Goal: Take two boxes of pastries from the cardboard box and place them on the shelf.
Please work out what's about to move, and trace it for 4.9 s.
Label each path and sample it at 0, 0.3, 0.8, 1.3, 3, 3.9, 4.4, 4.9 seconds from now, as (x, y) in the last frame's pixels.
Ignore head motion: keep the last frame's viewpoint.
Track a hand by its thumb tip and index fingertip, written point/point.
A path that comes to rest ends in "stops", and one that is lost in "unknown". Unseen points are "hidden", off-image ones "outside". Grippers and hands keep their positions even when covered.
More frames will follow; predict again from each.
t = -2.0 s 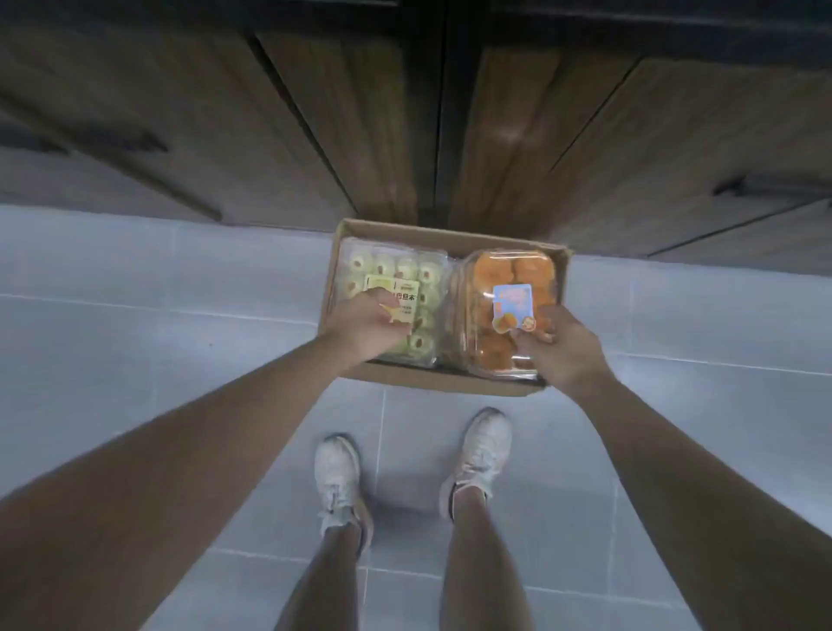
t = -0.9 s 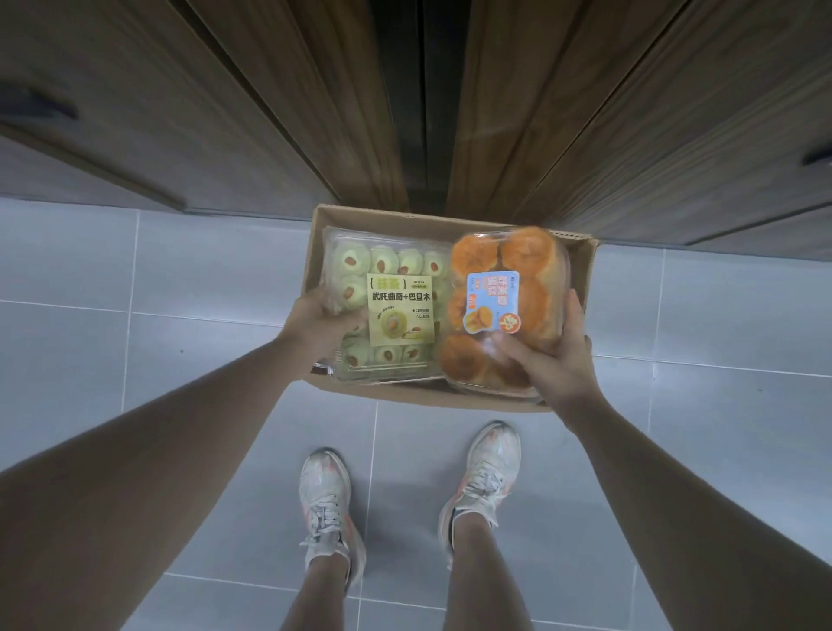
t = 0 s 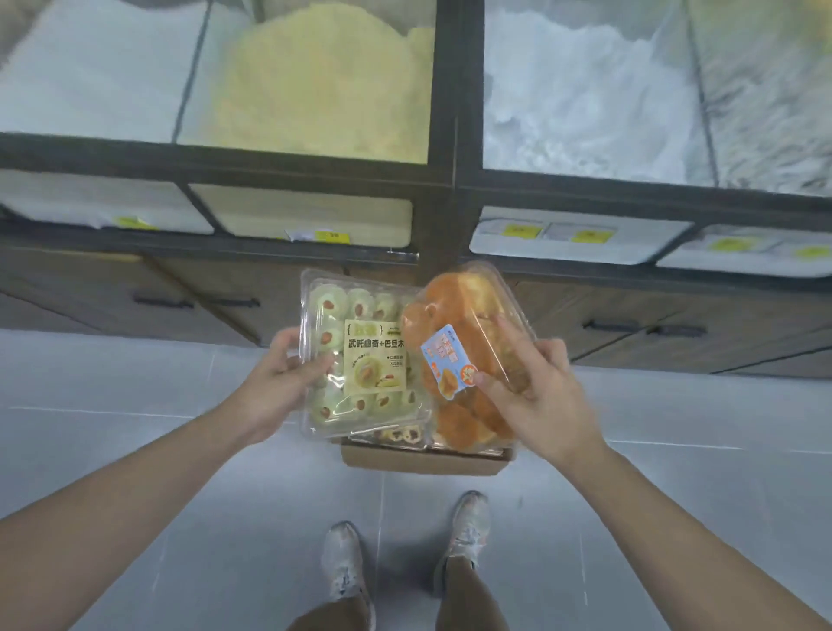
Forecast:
clear box of green almond cookies: (368, 356) (231, 315) hidden hidden hidden hidden hidden hidden
clear box of golden cakes with blue label: (469, 358) (424, 256) hidden hidden hidden hidden hidden hidden
left hand: (331, 358)/(323, 341) (133, 326)/(134, 297) unknown
right hand: (479, 374)/(501, 314) (449, 291)/(503, 130) unknown

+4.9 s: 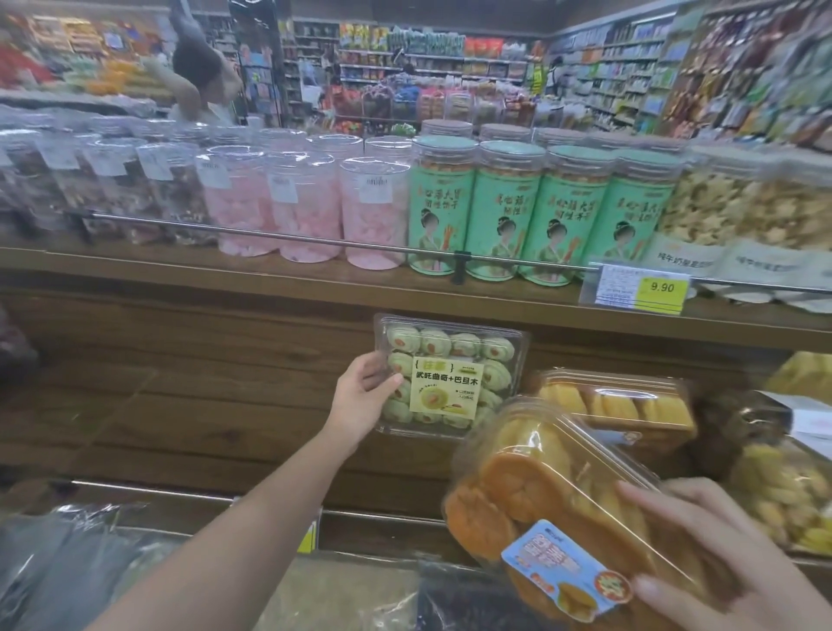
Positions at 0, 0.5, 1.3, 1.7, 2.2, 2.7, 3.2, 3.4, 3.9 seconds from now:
clear box of golden cakes with blue label: hidden hidden (661, 517) (642, 460) (618, 455) (631, 458) (620, 463) stops

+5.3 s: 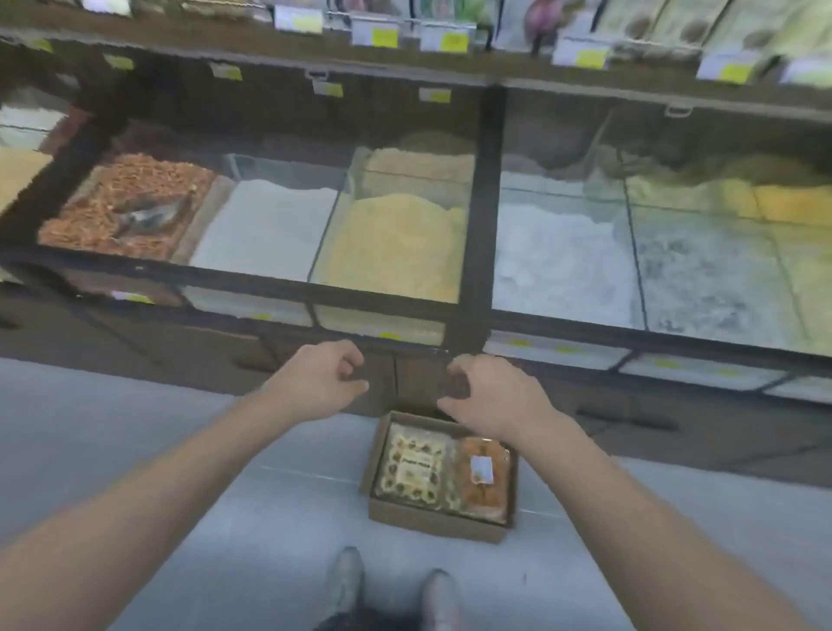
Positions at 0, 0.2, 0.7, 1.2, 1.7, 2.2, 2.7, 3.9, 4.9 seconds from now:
clear box of cranberry cookies: (415, 467) (415, 467) (415, 467) (415, 465) (414, 471) (420, 457) (408, 425) outside hidden
clear box of golden cakes with blue label: (482, 475) (482, 475) (482, 475) (480, 470) (472, 471) (464, 460) (475, 421) outside hidden
left hand: (370, 383)/(362, 366) (411, 391)/(407, 379) (425, 446)/(419, 438) (409, 465)/(394, 445) (405, 468)/(390, 454) (414, 451)/(411, 446) (396, 422)/(389, 408) outside unknown
right hand: (439, 396)/(447, 364) (476, 413)/(483, 393) (470, 462)/(482, 460) (472, 476)/(502, 470) (476, 479)/(496, 477) (462, 468)/(486, 442) (478, 440)/(498, 396) outside unknown

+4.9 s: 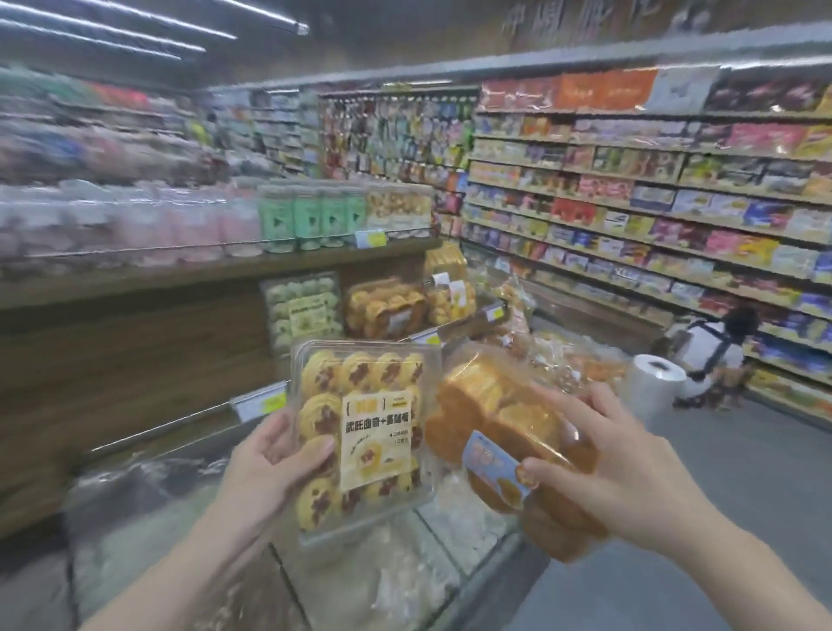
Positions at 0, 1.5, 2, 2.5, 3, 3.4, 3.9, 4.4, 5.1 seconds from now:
clear box of cranberry cookies: (365, 438) (307, 319) (297, 331) stops
clear box of golden cakes with blue label: (517, 449) (394, 287) (379, 292) (371, 290) (373, 290) (387, 294) (407, 304) (395, 317) (395, 319)
left hand: (333, 451)/(324, 406) (296, 316)/(287, 307) (285, 328)/(268, 322) (293, 328)/(271, 324) (304, 313)/(295, 284) (370, 310)/(341, 290) (394, 324)/(369, 307) (384, 334)/(361, 317) (373, 328)/(358, 309)
right hand: (525, 470)/(525, 386) (404, 283)/(387, 263) (390, 290)/(371, 272) (380, 287)/(361, 265) (383, 289)/(364, 265) (405, 286)/(389, 256) (424, 297)/(426, 279) (410, 312)/(415, 292) (419, 310)/(415, 287)

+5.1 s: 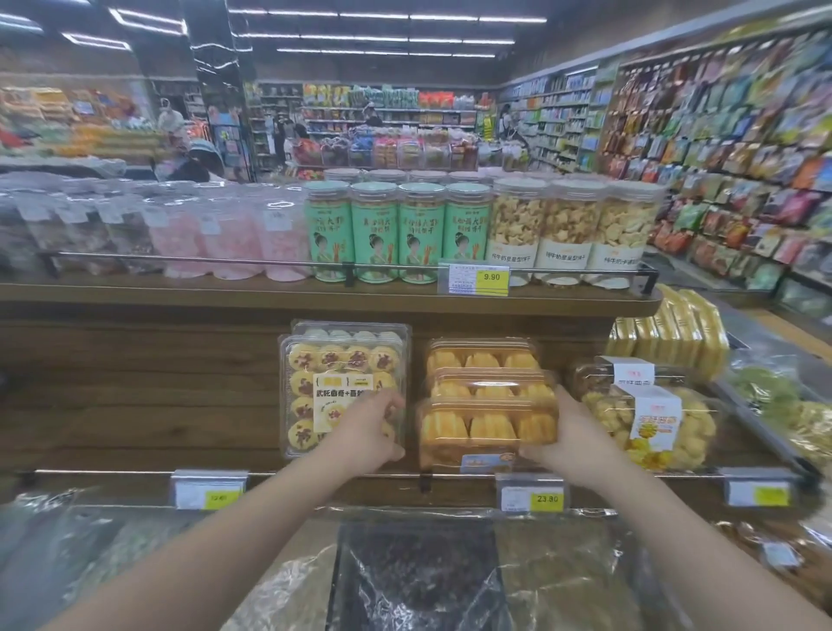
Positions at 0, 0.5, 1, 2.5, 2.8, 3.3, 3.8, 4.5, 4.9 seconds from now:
left hand: (404, 454)/(403, 405) (419, 492)/(423, 455) outside unknown
right hand: (512, 456)/(540, 395) (526, 513)/(556, 489) outside unknown

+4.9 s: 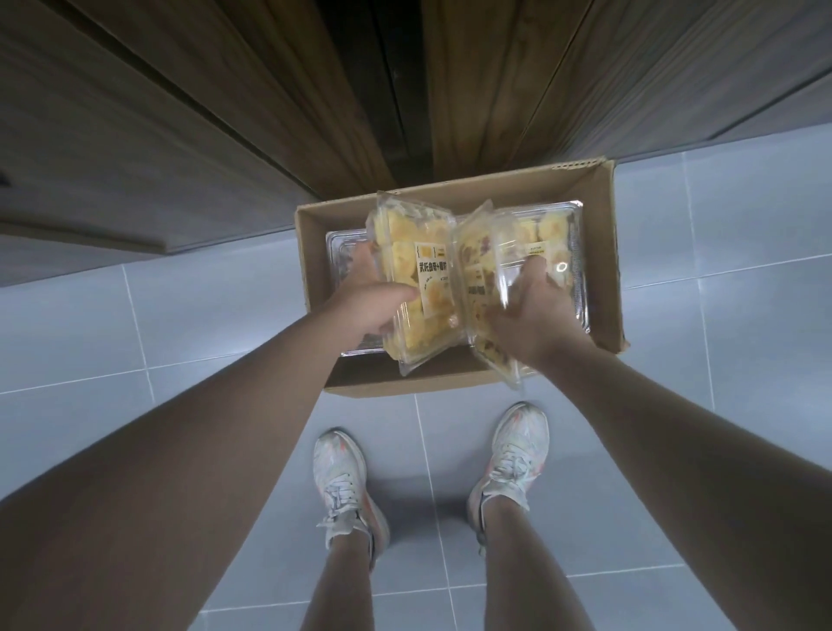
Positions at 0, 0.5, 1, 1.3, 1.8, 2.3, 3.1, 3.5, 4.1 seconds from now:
clear box of yellow coconut cookies: (416, 281) (368, 279) hidden hidden hidden hidden hidden hidden hidden
clear box of cranberry cookies: (491, 293) (498, 275) hidden hidden hidden hidden hidden hidden hidden
left hand: (415, 292)/(391, 251) (348, 304)/(315, 242) unknown
right hand: (489, 304)/(516, 286) (498, 286)/(536, 249) unknown

